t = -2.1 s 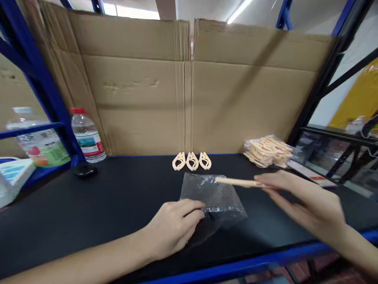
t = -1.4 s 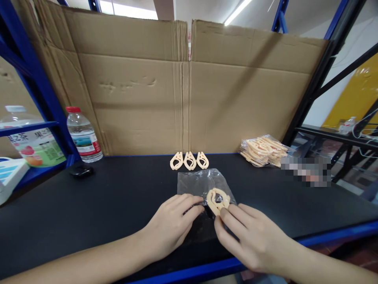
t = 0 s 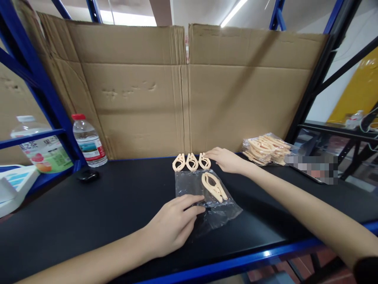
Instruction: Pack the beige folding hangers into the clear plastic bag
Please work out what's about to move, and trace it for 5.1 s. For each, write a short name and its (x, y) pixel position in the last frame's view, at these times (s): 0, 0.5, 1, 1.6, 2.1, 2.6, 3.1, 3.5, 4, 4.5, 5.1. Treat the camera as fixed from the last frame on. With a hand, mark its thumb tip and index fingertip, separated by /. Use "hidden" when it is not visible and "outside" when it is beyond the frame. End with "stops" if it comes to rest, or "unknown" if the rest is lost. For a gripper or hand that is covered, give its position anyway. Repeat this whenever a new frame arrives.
clear plastic bag: (206, 201) (206, 200) (207, 201) (207, 202) (205, 200) (207, 201) (211, 201) (208, 200) (210, 203) (208, 196) (203, 191)
beige folding hanger: (204, 162) (220, 165) (239, 174) (224, 224) (219, 193) (214, 188) stops
beige folding hanger: (192, 163) (192, 163) (192, 163) (192, 163) (192, 163) (192, 163) (193, 163) (217, 163) (222, 226) (206, 208) (204, 204)
left hand: (192, 218)/(208, 212) (190, 215)/(206, 212) (188, 218)/(204, 220) (191, 212)/(208, 205) (193, 213)/(209, 203) (196, 220)/(213, 210) (193, 221)/(208, 212) (191, 217)/(204, 218) (190, 206)/(196, 207) (190, 205)/(197, 205) (180, 189)/(184, 181)
right hand: (218, 162)/(204, 158) (227, 167)/(217, 164) (256, 176)/(247, 175) (259, 246)/(236, 241) (221, 224)/(217, 219) (219, 183)/(217, 187) (198, 161)/(192, 160) (227, 160)/(221, 160) (255, 239)/(237, 237) (218, 234)/(206, 228) (220, 229)/(208, 220)

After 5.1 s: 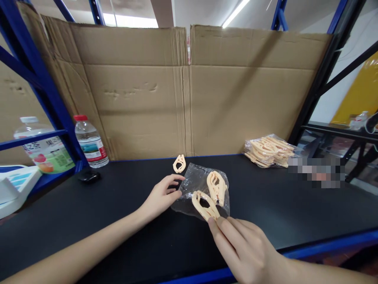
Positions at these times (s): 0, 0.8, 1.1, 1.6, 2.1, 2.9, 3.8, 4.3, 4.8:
clear plastic bag: (204, 193) (214, 205) (211, 204) (205, 202) (205, 205) (209, 210) (206, 209) (206, 208) (207, 206)
beige folding hanger: (206, 207) (217, 217) (211, 206) (198, 199) (195, 197) (193, 192) stops
beige folding hanger: (179, 164) (179, 164) (179, 164) (179, 164) (179, 164) (179, 166) (204, 167) (225, 170) (241, 184)
left hand: (181, 191)/(185, 183) (191, 216)/(194, 208) (190, 185)/(193, 179) (187, 179)/(193, 177) (188, 180)/(194, 178) (204, 230)/(207, 197) (194, 221)/(201, 226) (193, 218)/(203, 224) (195, 211)/(197, 219)
right hand: (221, 233)/(210, 224) (242, 246)/(226, 237) (232, 231)/(222, 222) (209, 226)/(203, 219) (202, 224)/(206, 225) (187, 162)/(173, 162) (208, 167)/(205, 165) (232, 174)/(226, 171) (253, 182)/(248, 178)

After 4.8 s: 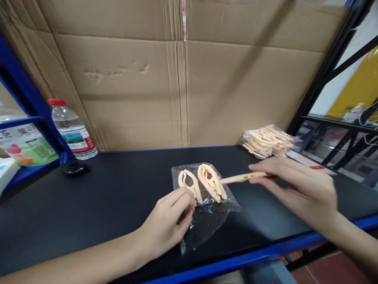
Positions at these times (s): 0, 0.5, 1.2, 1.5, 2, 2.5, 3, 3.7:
clear plastic bag: (204, 200) (202, 199) (199, 197) (200, 204) (203, 190) (202, 190) (199, 189) (207, 172)
beige folding hanger: (242, 177) (213, 225) (190, 189) (187, 187) stops
left hand: (190, 206)/(193, 214) (191, 205)/(191, 213) (190, 205)/(193, 213) (189, 207)/(192, 208) (181, 217)/(180, 225) (177, 206)/(180, 209) (178, 210)/(184, 215) (190, 185)/(192, 190)
right hand: (256, 175)/(251, 171) (241, 253)/(220, 251) (197, 218)/(198, 217) (221, 206)/(214, 204) (236, 195)/(238, 201) (221, 185)/(222, 189) (218, 184)/(221, 180) (227, 172)/(231, 170)

